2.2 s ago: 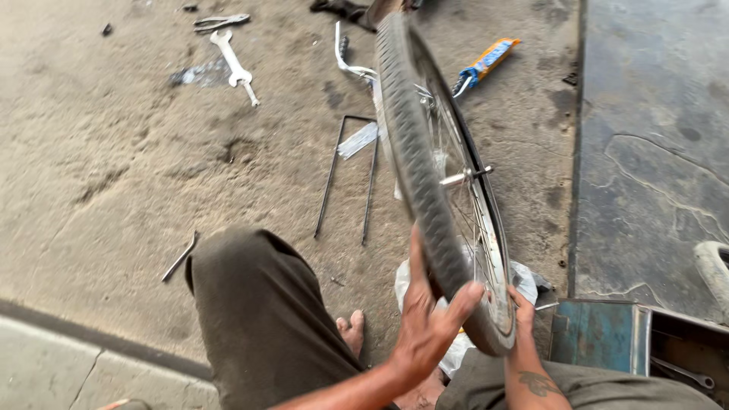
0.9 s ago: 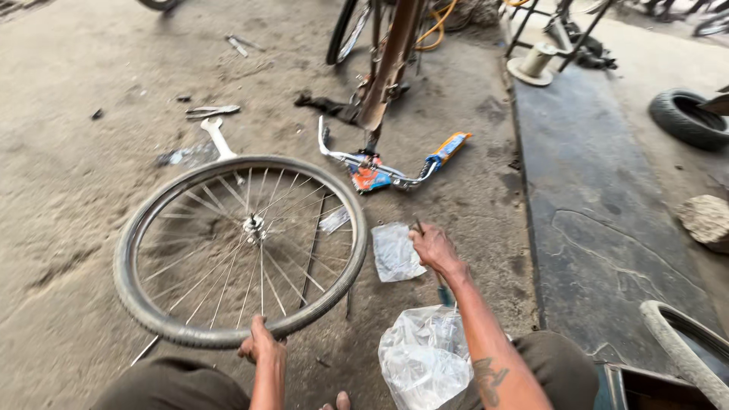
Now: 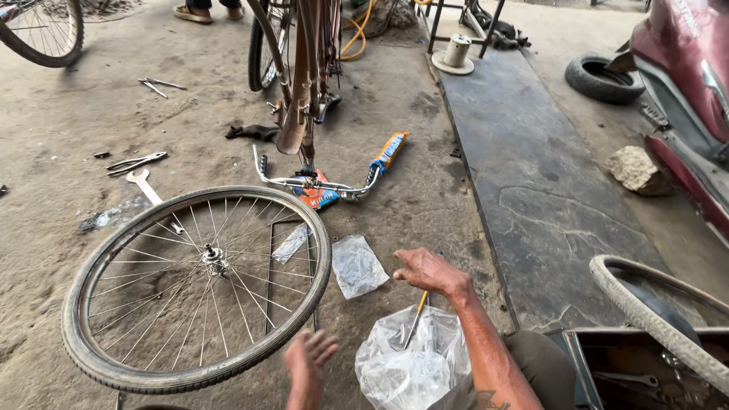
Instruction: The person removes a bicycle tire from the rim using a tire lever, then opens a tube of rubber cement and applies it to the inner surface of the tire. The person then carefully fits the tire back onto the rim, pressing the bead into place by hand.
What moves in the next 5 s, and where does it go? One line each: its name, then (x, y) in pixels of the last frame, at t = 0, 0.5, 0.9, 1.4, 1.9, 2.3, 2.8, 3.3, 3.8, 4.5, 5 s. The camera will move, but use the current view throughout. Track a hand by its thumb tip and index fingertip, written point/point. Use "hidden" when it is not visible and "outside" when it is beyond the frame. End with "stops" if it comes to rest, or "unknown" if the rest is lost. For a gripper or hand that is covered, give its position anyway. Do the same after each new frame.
orange and blue tube packet: (388, 151) (388, 151) (388, 151) (388, 151) (388, 151) (388, 151) (394, 159) (431, 206) (388, 270) (405, 266) (414, 276)
left hand: (303, 331)/(308, 328) (337, 256)/(339, 247) (286, 296)/(285, 293) (308, 325)/(304, 320) (360, 284)/(360, 272) (383, 274)/(371, 254) (381, 289)/(370, 267) (384, 286)/(372, 263) (379, 222)/(384, 230) (413, 235)/(411, 217) (430, 250)/(439, 238)
right hand: (396, 276)/(399, 253) (445, 283)/(448, 263) (439, 282)/(442, 262) (426, 277)/(427, 257) (430, 261)/(433, 254) (419, 217)/(423, 220) (372, 177)/(385, 167) (427, 212)/(438, 210) (413, 307)/(412, 281) (436, 325)/(455, 285) (417, 378)/(405, 338)

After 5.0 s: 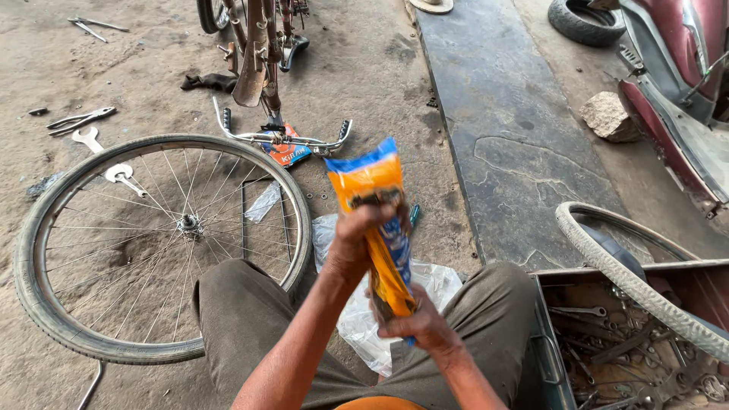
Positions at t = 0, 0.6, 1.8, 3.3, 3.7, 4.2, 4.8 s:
orange and blue tube packet: (378, 233) (350, 226) (361, 234) (375, 227) (343, 247) (363, 241) (348, 240)
left hand: (385, 209)/(397, 194) (323, 165)/(362, 171) (342, 185)/(373, 199) (370, 219)/(374, 212) (333, 215)/(336, 212) (351, 212)/(348, 205) (343, 210)/(343, 211)
right hand: (378, 335)/(368, 296) (400, 272)/(401, 247) (374, 223)/(381, 214) (385, 225)/(386, 224) (362, 244)/(355, 243) (387, 225)/(391, 223) (376, 236)/(356, 220)

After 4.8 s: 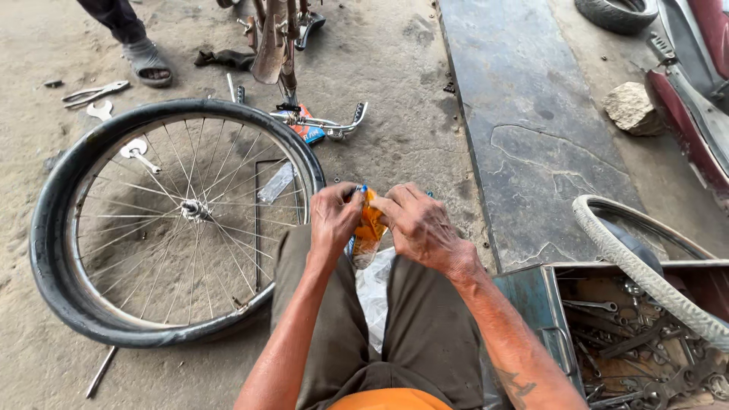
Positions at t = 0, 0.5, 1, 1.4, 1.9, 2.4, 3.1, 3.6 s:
orange and blue tube packet: (368, 219) (351, 204) (360, 207) (367, 206) (378, 192) (375, 224) (375, 222) (354, 232)
folded inner tube with yellow lettering: hidden hidden (357, 211) (373, 201) (371, 204) (368, 207) (378, 230) (373, 237)
left hand: (360, 190)/(359, 192) (343, 168)/(344, 163) (344, 168)/(348, 169) (350, 158)/(357, 162) (387, 202)/(358, 162) (350, 189)/(353, 193) (371, 217)/(369, 197) (351, 213)/(359, 201)
right hand: (394, 217)/(375, 199) (365, 209)/(366, 207) (375, 227)/(371, 225) (401, 193)/(400, 200) (397, 181)/(393, 171) (395, 185)/(392, 177) (383, 194)/(379, 200) (391, 227)/(391, 200)

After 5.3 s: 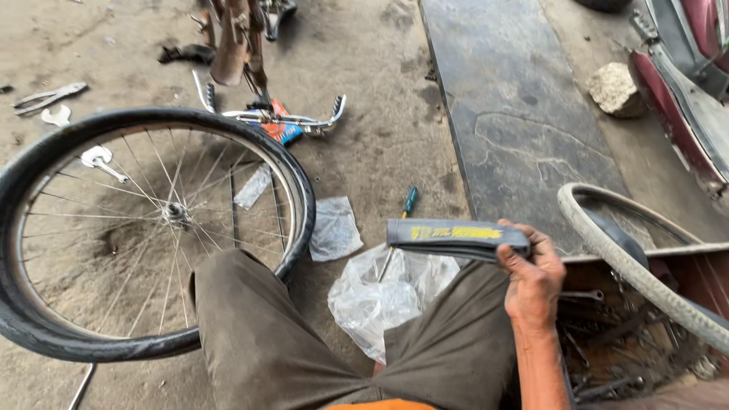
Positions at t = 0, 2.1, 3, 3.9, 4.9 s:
orange and blue tube packet: hidden hidden (434, 197) (503, 179) (503, 179)
folded inner tube with yellow lettering: (458, 237) outside hidden hidden hidden
left hand: (15, 230)/(22, 250) (160, 264)/(136, 257) (360, 256)/(348, 226) (117, 375)/(112, 372) (196, 314)/(197, 319)
right hand: (501, 246)/(515, 227) outside (424, 209)/(421, 208) (312, 247)/(312, 236) (198, 297)/(205, 296)

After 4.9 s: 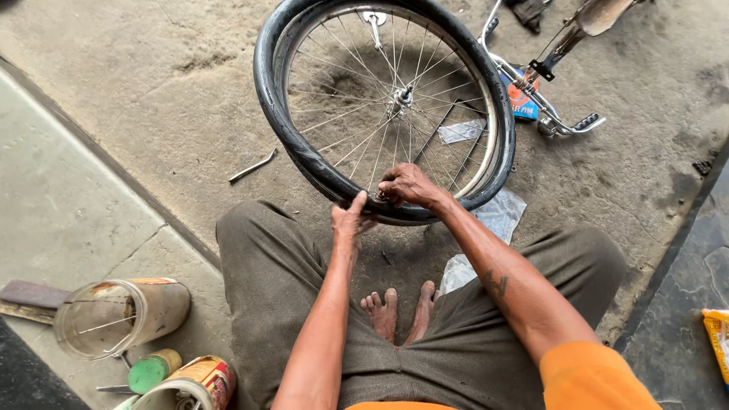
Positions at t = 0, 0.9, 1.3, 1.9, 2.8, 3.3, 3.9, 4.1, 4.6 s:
long black inner tube with valve: (383, 105) (390, 103) (387, 102) (386, 98) (387, 101) (363, 103) (367, 101) (381, 100) (386, 107)
left hand: (363, 192)/(353, 195) (358, 177)/(347, 181) (361, 179)/(347, 185) (361, 178)/(346, 186) (361, 176)/(351, 188) (350, 199)/(340, 204) (276, 85)/(255, 78) (281, 80)/(248, 77) (293, 143)/(265, 131)
right hand: (377, 182)/(377, 185) (376, 173)/(374, 175) (379, 175)/(379, 178) (378, 171)/(372, 170) (409, 136)/(410, 141) (559, 163)/(554, 158) (533, 193)/(550, 182) (496, 177)/(504, 186) (498, 141)/(503, 131)

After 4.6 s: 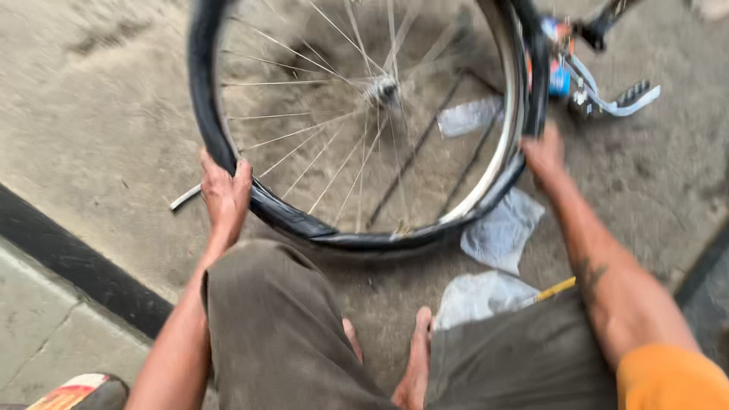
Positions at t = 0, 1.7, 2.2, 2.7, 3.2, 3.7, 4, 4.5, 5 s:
spoked bicycle wheel with grey tire: (370, 102) (377, 126) (373, 138) (372, 143) (365, 147) (368, 138) (368, 133) (362, 107) (368, 92)
long black inner tube with valve: (367, 100) (378, 139) (390, 150) (380, 154) (366, 156) (368, 150) (368, 146) (359, 104) (362, 99)
left hand: (247, 161)/(209, 143) (212, 80)/(206, 91) (276, 136)/(269, 103) (232, 102)/(231, 111) (246, 135)/(242, 121) (338, 251)/(349, 223) (337, 269)/(353, 251) (336, 266)/(350, 244) (350, 231)/(357, 211)
right hand: (515, 133)/(522, 117) (444, 187)/(438, 175) (411, 225)/(391, 203) (400, 241)/(396, 206) (433, 233)/(407, 218) (422, 244)/(396, 222) (405, 250)/(383, 232) (407, 245)/(387, 225) (403, 249)/(399, 219)

